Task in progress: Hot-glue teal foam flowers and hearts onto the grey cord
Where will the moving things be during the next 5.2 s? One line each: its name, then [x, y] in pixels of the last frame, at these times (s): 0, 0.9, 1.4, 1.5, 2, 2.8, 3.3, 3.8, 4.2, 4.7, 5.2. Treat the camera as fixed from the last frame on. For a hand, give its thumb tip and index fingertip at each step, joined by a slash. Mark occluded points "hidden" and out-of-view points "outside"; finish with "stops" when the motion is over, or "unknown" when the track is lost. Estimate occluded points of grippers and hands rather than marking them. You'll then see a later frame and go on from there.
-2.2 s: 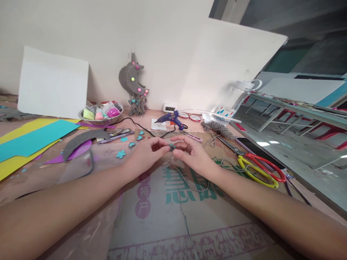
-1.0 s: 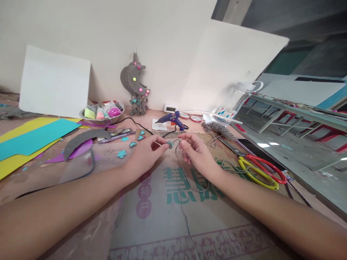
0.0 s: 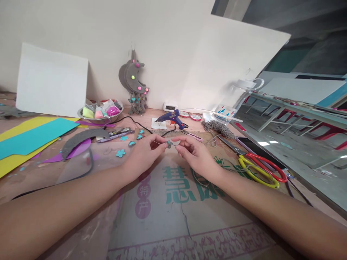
thin grey cord: [198, 179] [199, 178] [200, 181] [201, 181] [198, 170] [196, 172] [197, 171] [198, 174] stops
blue hot glue gun: [171, 116] [171, 116] [171, 116] [171, 116] [171, 116] [176, 114] [198, 120] [202, 147] [198, 150] stops
right hand: [177, 146]/[172, 141] [175, 146]/[176, 150] [172, 153]/[172, 157] [173, 154]/[172, 157] [189, 132]/[190, 132] [175, 122]/[177, 121] [193, 128]/[193, 130] [194, 152]/[195, 155] [190, 155]/[196, 156] stops

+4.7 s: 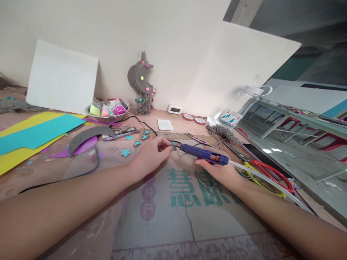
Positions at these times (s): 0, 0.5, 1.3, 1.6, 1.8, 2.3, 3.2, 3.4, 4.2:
blue hot glue gun: [204, 154] [205, 154] [205, 154] [205, 153] [205, 153] [205, 152] [205, 153] [204, 153] [199, 113]
right hand: [195, 159]/[201, 160] [194, 160]/[199, 160] [194, 159]/[198, 159] [195, 159]/[198, 157] [195, 159]/[198, 158] [195, 158]/[196, 156] [195, 159]/[195, 155] [195, 159]/[195, 155] [194, 120]/[193, 119]

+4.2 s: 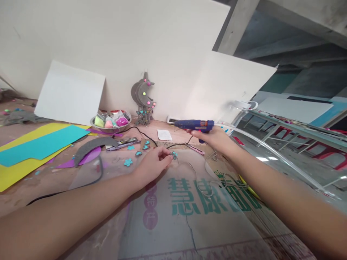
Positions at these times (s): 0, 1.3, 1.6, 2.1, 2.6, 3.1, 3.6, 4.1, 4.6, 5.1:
teal foam flower: [175, 155] [175, 156] [175, 158] [177, 160] [178, 162] [187, 154] [186, 155] [183, 158] [181, 161] [180, 161]
thin grey cord: [202, 185] [202, 189] [201, 190] stops
blue hot glue gun: [195, 126] [181, 132] stops
left hand: [174, 156]/[172, 159] [173, 156]/[171, 158] [174, 158]/[172, 161] [175, 160]/[173, 164] [172, 156]/[177, 147] [165, 154]/[168, 145] [171, 150]/[169, 161] [173, 154]/[171, 160] [168, 151]/[164, 162] [174, 153]/[174, 160]
right hand: [191, 132]/[190, 131] [177, 167]/[185, 163] [183, 161]/[181, 160] [183, 159]/[181, 163] [182, 160]/[181, 164] [192, 152]/[191, 157] [190, 153]/[189, 157] [188, 155]/[186, 160] [186, 158]/[184, 163] [185, 159]/[183, 163]

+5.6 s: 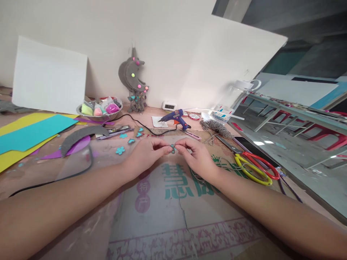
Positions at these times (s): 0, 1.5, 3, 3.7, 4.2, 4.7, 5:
left hand: [171, 148]/[171, 154] [171, 147]/[169, 153] [170, 150]/[172, 157] [171, 148]/[176, 154] [171, 148]/[176, 156] [169, 145]/[170, 149] [169, 143]/[170, 146]

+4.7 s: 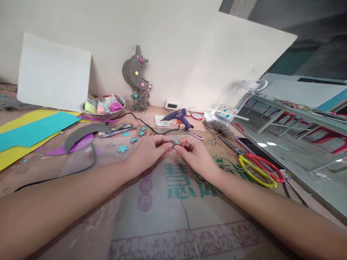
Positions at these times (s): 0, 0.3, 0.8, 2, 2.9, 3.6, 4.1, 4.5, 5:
left hand: [172, 145]/[173, 148] [173, 142]/[174, 145] [170, 143]/[173, 148] [169, 138]/[171, 144] [167, 139]/[171, 136] [165, 138]/[167, 129] [173, 141]/[174, 147] [172, 140]/[171, 146] [165, 133]/[168, 136]
right hand: [175, 146]/[178, 149] [175, 147]/[177, 151] [175, 146]/[177, 149] [182, 140]/[182, 145] [180, 141]/[180, 147] [178, 144]/[179, 148] [177, 145]/[177, 150] stops

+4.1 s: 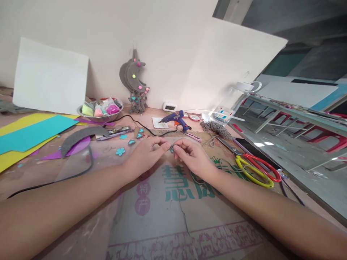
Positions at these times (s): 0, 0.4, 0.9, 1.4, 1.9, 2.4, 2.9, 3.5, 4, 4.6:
teal foam flower: [172, 149] [171, 150] [171, 150] [173, 146] [173, 146] [174, 145] [174, 146] [177, 142] [176, 143] [182, 137]
left hand: [170, 143]/[172, 149] [169, 142]/[169, 148] [162, 135]/[165, 137] [166, 139]/[163, 148] [171, 149]/[174, 150] [159, 134]/[160, 146] [174, 152]/[173, 154] [158, 133]/[157, 146] [163, 135]/[160, 149] [177, 160]/[177, 148]
right hand: [174, 147]/[174, 152] [174, 146]/[172, 150] [173, 148]/[174, 153] [176, 144]/[176, 148] [177, 143]/[176, 148] [178, 143]/[177, 148] [177, 143]/[176, 148] [181, 139]/[181, 146] [180, 139]/[180, 146] [185, 134]/[185, 142]

